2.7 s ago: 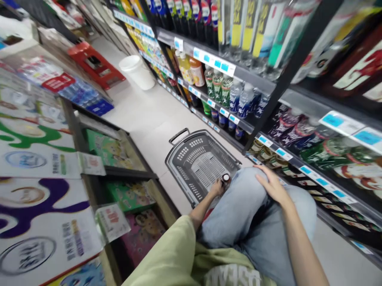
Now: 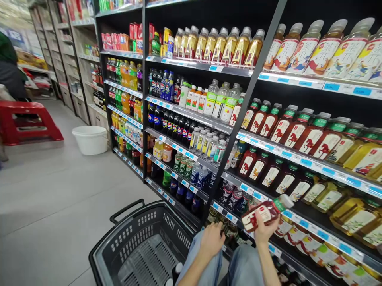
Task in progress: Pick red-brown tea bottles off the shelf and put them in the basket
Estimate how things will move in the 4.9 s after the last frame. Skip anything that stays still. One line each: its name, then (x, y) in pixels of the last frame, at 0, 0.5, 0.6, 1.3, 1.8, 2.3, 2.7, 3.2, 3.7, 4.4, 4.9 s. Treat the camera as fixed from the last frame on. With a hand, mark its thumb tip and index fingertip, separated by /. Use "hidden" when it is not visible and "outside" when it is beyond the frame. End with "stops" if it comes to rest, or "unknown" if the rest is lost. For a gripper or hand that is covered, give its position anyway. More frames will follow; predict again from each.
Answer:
red-brown tea bottle with horse label: (265, 214) (241, 241) (236, 246) (232, 242) (232, 241) (232, 242) (232, 242) (232, 241) (236, 242) (231, 242) (238, 258)
left hand: (221, 235)/(222, 230) (228, 276)/(226, 262) (228, 278)/(225, 261) (222, 272)/(222, 260) (222, 272)/(221, 261) (221, 273)/(221, 262) (220, 274)/(220, 261) (220, 271)/(221, 260) (227, 274)/(224, 253) (230, 274)/(222, 248) (230, 284)/(228, 263)

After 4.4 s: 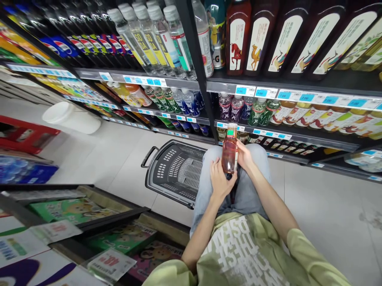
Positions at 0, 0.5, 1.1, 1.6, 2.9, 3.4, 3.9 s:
red-brown tea bottle with horse label: (230, 151) (240, 161) (239, 160) (239, 162) (247, 194) (216, 198) (172, 176)
left hand: (235, 170)/(223, 158) (235, 176)/(232, 163) (241, 178)/(234, 166) (227, 175)/(236, 171) (232, 158)/(226, 162) (205, 145)/(197, 154) (178, 157)/(175, 160)
right hand: (235, 142)/(233, 138) (244, 137)/(235, 134) (244, 139)/(234, 137) (242, 140)/(231, 140) (227, 150)/(219, 169) (233, 146)/(226, 155) (220, 164)/(217, 162)

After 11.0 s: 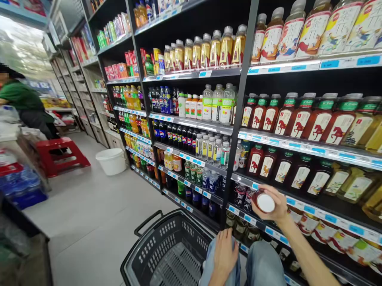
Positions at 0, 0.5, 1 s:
red-brown tea bottle with horse label: (264, 202) (252, 256) (253, 258)
left hand: (233, 243)/(233, 230) outside/(248, 258) outside/(252, 276)

